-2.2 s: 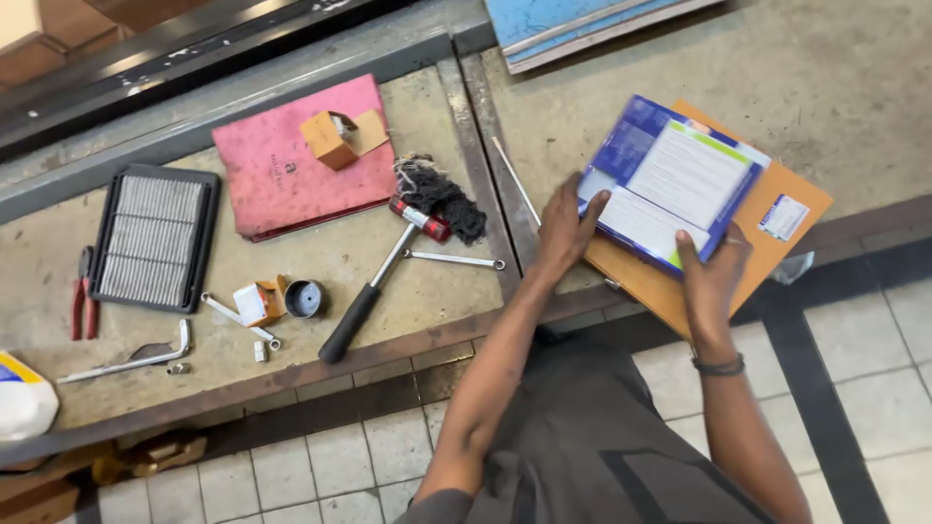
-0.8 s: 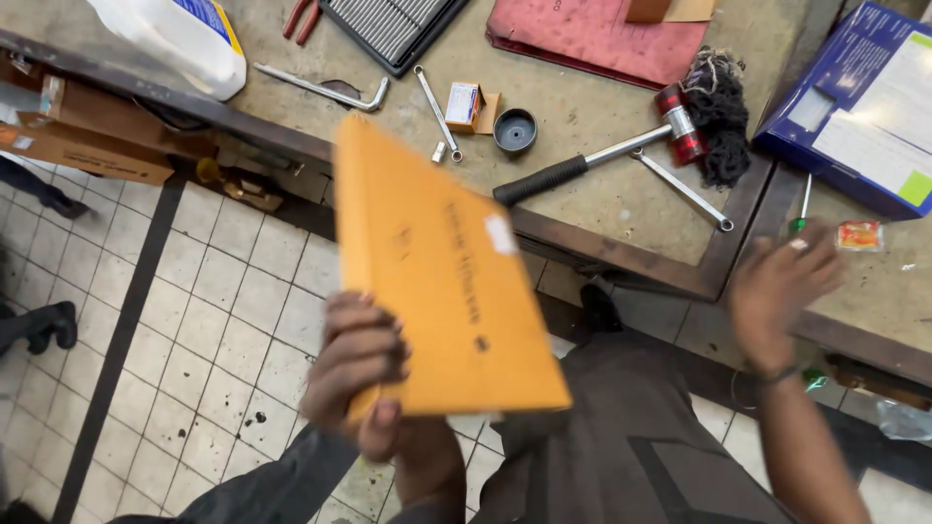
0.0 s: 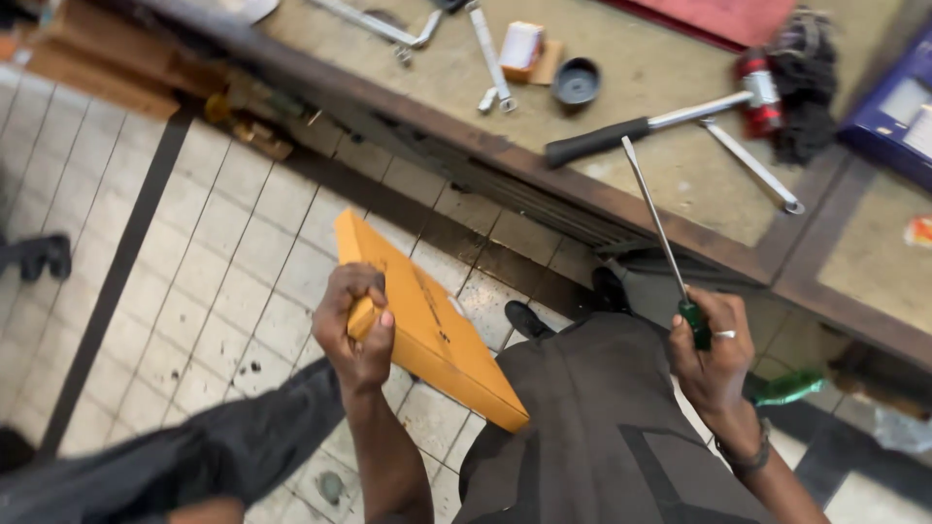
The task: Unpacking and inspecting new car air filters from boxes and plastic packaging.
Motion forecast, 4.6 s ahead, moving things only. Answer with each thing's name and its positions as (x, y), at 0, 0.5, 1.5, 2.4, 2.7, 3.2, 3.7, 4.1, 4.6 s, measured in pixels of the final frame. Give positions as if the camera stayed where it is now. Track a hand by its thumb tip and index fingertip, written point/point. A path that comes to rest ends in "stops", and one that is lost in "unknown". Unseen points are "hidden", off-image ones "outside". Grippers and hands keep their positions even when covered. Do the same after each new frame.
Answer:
orange Maruti Suzuki box: (430, 323) (278, 341) (281, 360) (373, 404) (382, 412) (362, 431) (350, 437) (305, 442) (266, 466)
green-handled screwdriver: (666, 247) (511, 343) (567, 52) hidden hidden hidden hidden hidden hidden
new white pleated air filter: hidden hidden hidden hidden hidden hidden (441, 377) (413, 365) (367, 393)
clear plastic bag: hidden hidden hidden hidden hidden hidden (441, 377) (413, 365) (367, 393)
left hand: (388, 313)/(377, 296) (255, 311)/(249, 295) (297, 330)/(289, 323) (352, 410)/(313, 409) (415, 442)/(371, 447) (424, 453)/(357, 472) (401, 473)/(372, 461) (362, 429)/(335, 432) (359, 448)/(340, 457)
right hand: (680, 314)/(690, 292) (620, 364)/(603, 332) (623, 91)/(616, 72) (452, 248)/(453, 264) (455, 257)/(460, 269) (441, 257)/(452, 268) (431, 268)/(443, 283) (424, 286)/(430, 305) (422, 262)/(427, 277)

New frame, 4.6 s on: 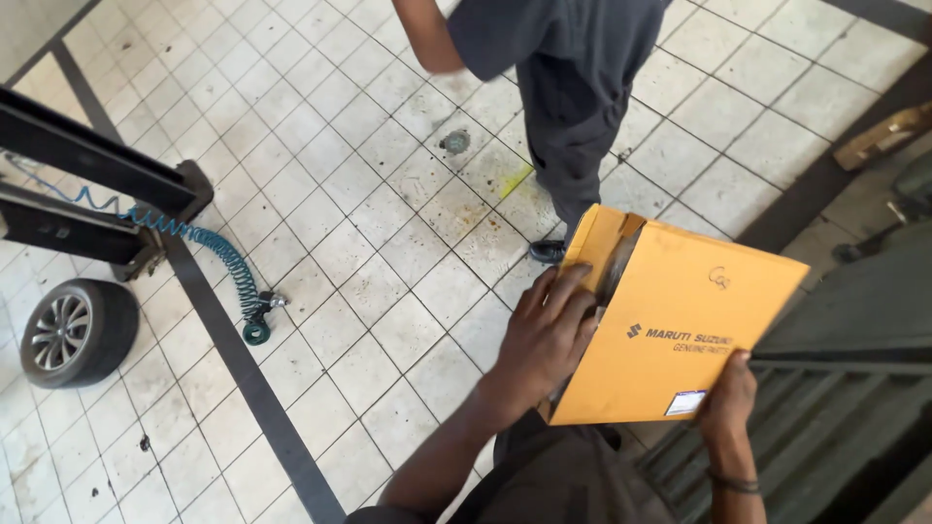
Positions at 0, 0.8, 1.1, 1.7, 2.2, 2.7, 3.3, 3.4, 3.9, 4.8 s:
orange Maruti Suzuki box: (673, 327) (718, 289) (726, 302) outside stops
new white pleated air filter: (612, 277) (548, 286) (512, 264) (731, 386) (804, 443) (758, 437) (794, 454) (829, 467) outside outside
clear plastic bag: (612, 277) (534, 265) (498, 247) (747, 378) (831, 428) (789, 426) (829, 453) (854, 462) outside outside
left hand: (595, 322)/(592, 303) (477, 252)/(481, 244) (444, 240)/(448, 246) (662, 271)/(663, 257) (853, 413)/(864, 386) (820, 346)/(796, 312) (812, 309)/(788, 324) (837, 339)/(816, 345) outside outside
right hand: (741, 351)/(711, 339) (820, 341)/(802, 327) (900, 409)/(886, 393) unknown

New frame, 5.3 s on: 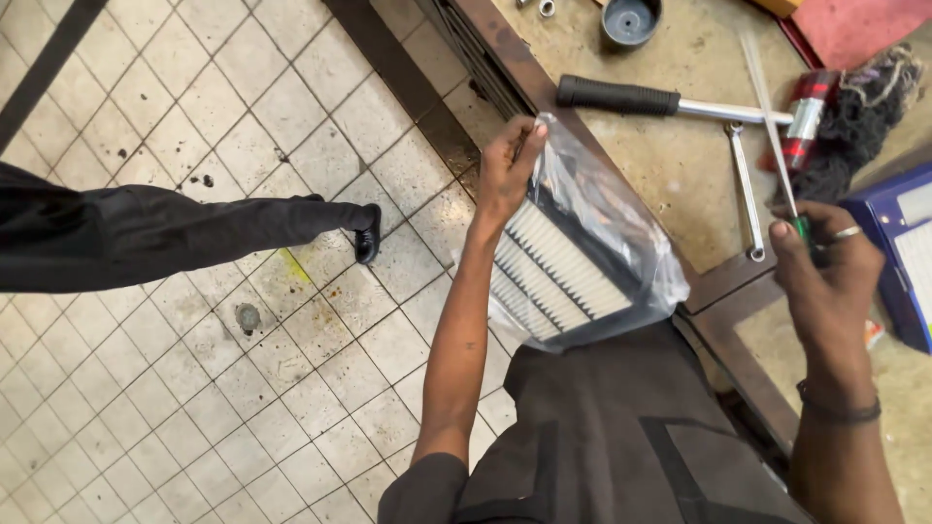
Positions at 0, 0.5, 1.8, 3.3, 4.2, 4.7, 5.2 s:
green-handled screwdriver: (776, 148) (676, 186) (565, 209) (550, 209) (613, 226) stops
new white pleated air filter: (568, 265) (539, 262) (517, 266) (520, 267) (486, 271) (484, 281) (429, 278)
clear plastic bag: (582, 245) (547, 243) (529, 249) (531, 249) (499, 258) (484, 264) (430, 269)
left hand: (542, 129)/(545, 139) (543, 125)/(535, 134) (540, 131)/(531, 129) (541, 129)/(531, 129) (505, 160)/(501, 157) (395, 227)/(384, 224) (439, 293)/(426, 287)
right hand: (773, 226)/(779, 225) (644, 250)/(672, 247) (617, 267)/(607, 236) (638, 263)/(610, 210) (599, 249)/(610, 208) (496, 246)/(504, 259) (455, 266)/(459, 271)

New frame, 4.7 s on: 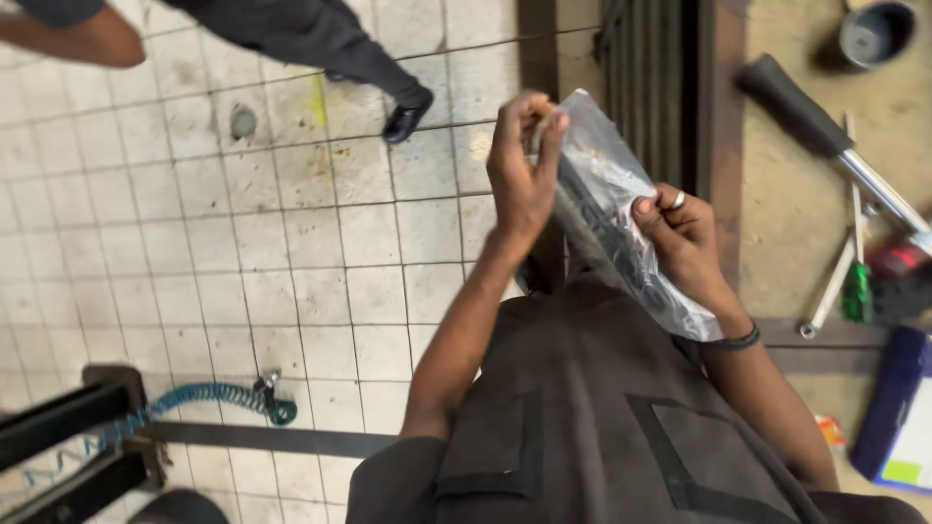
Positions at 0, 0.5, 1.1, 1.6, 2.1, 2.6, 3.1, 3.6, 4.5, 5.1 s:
new white pleated air filter: (612, 233) (558, 197) (531, 190) (497, 202) (497, 222) (465, 199) (455, 233) (451, 223) (479, 233) (477, 243)
clear plastic bag: (623, 215) (564, 189) (536, 188) (501, 200) (498, 221) (461, 202) (460, 224) (457, 215) (481, 223) (469, 233)
left hand: (571, 122)/(555, 112) (568, 218)/(552, 204) (497, 201)/(492, 197) (460, 190)/(451, 170) (429, 218)/(420, 189) (519, 252)/(498, 240) (503, 251)/(500, 257) (496, 254)/(498, 262) (554, 265)/(532, 254) (530, 252)/(519, 242)
right hand: (638, 205)/(634, 222) (589, 201)/(586, 208) (566, 166)/(568, 183) (515, 172)/(522, 183) (519, 197)/(518, 192) (475, 177)/(478, 182) (452, 162)/(458, 169) (441, 140)/(451, 146) (477, 162)/(479, 160) (462, 126)/(476, 131)

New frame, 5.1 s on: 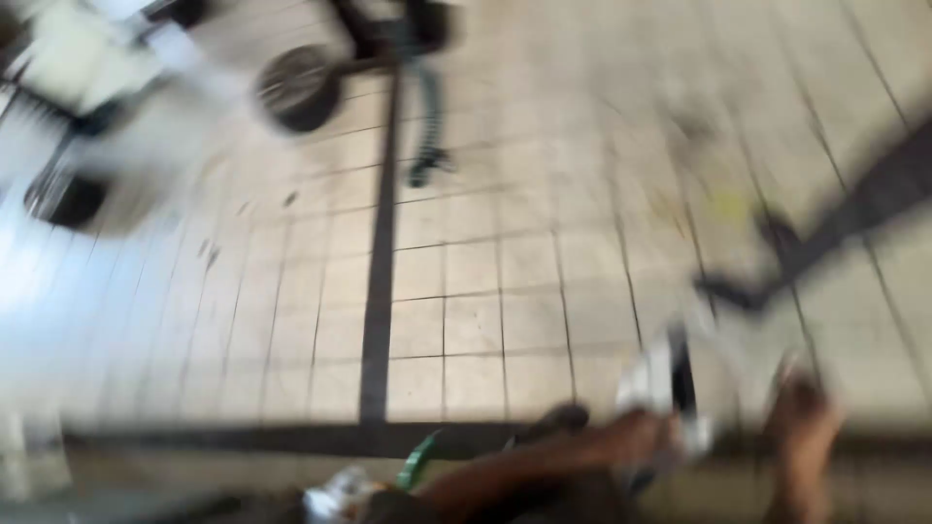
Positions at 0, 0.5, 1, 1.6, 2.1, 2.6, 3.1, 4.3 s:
new white pleated air filter: (663, 390) (630, 352) (670, 393) (733, 438) (802, 422) (929, 373) outside (851, 370)
clear plastic bag: (673, 381) (613, 340) (658, 383) (722, 425) (799, 405) (909, 366) (926, 387) (896, 401)
left hand: (662, 453)/(668, 437) (648, 325)/(652, 313) (665, 348)/(677, 346) (698, 356)/(719, 345) (716, 360)/(716, 330) (788, 346)/(826, 246) (808, 335)/(854, 236) (715, 294)/(750, 189)
right hand: (804, 380)/(796, 393) (847, 486)/(861, 497) (719, 436)/(742, 425) (759, 447)/(771, 460) (890, 451)/(884, 453) (919, 493)/(872, 466) outside/(894, 496) outside

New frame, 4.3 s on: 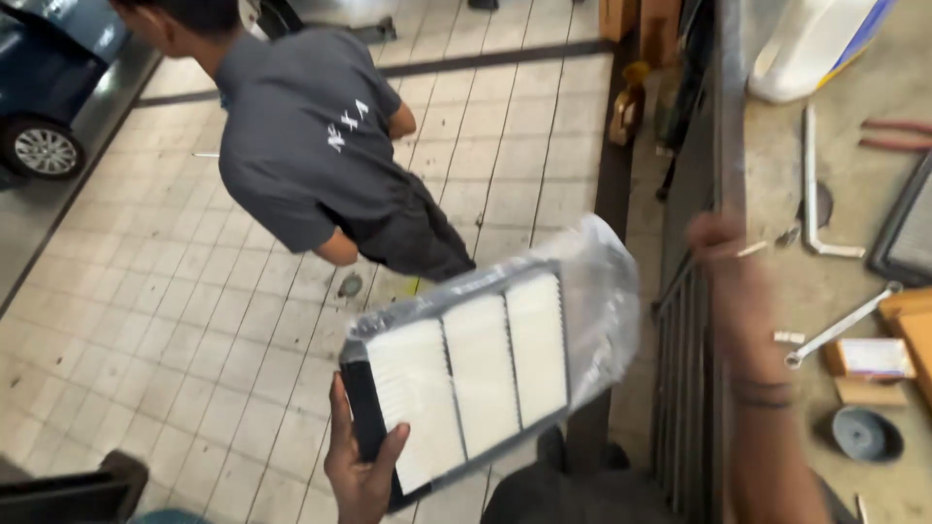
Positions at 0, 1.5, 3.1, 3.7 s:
new white pleated air filter: (459, 378) (563, 378) (890, 172) (931, 185)
clear plastic bag: (510, 342) (594, 313) outside outside
left hand: (403, 419)/(341, 370) (495, 384)/(466, 313) (914, 202)/outside (854, 317)/(865, 290)
right hand: (723, 240)/(699, 226) (654, 282)/(648, 304) outside outside

